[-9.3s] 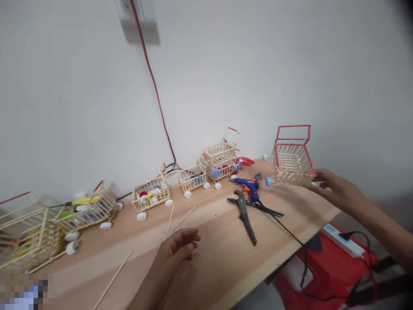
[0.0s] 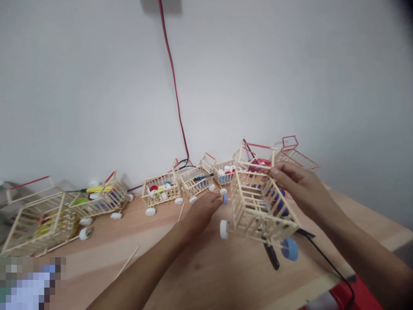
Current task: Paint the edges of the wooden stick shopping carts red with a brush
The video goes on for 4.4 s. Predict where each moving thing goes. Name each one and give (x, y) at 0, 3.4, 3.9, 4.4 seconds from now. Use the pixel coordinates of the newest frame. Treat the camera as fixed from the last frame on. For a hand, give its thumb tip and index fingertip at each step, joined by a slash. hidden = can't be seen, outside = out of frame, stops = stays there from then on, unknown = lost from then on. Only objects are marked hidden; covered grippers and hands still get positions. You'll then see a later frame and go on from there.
wooden cart with blue and white wheels: (259, 209) (210, 247) stops
left hand: (216, 205)/(227, 205) (167, 234)/(177, 236) stops
right hand: (271, 171)/(270, 178) (261, 161)/(261, 162) (259, 166)/(258, 168) unknown

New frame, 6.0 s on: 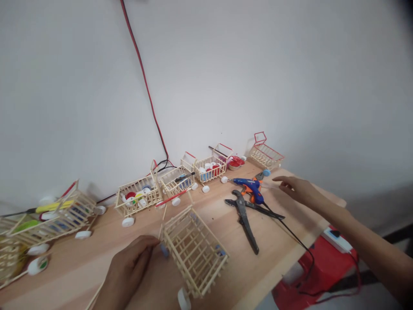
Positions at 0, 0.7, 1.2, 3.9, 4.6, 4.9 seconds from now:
left hand: (150, 245)/(161, 244) (149, 247)/(160, 246) (149, 246)/(160, 245) (150, 247)/(162, 246) (140, 244)/(150, 235) (136, 243)/(146, 235)
right hand: (276, 188)/(274, 182) (262, 186)/(261, 181) unknown

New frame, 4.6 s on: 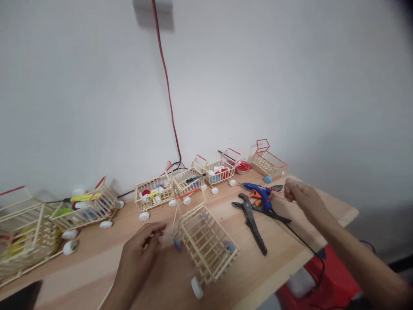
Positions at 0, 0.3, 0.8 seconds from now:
right hand: (284, 181)/(284, 193) (272, 183)/(274, 189) (284, 171)/(285, 175)

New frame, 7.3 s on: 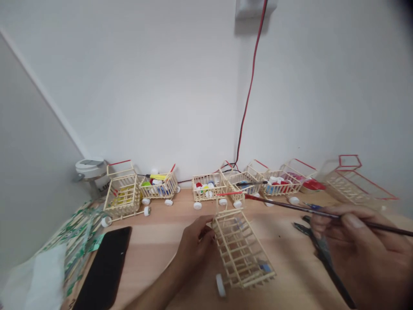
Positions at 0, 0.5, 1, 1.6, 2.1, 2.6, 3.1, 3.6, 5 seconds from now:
long dark paintbrush: (332, 215) (294, 231) (317, 254) (319, 254) (288, 249) (289, 249) (288, 254) (287, 247) hidden
right hand: (333, 218)/(326, 218) (292, 229)/(283, 229) (292, 241)/(284, 232) (288, 242)/(283, 233) (281, 239)/(270, 240) (272, 240)/(268, 232) (273, 248)/(265, 240) (271, 238)/(261, 233) unknown

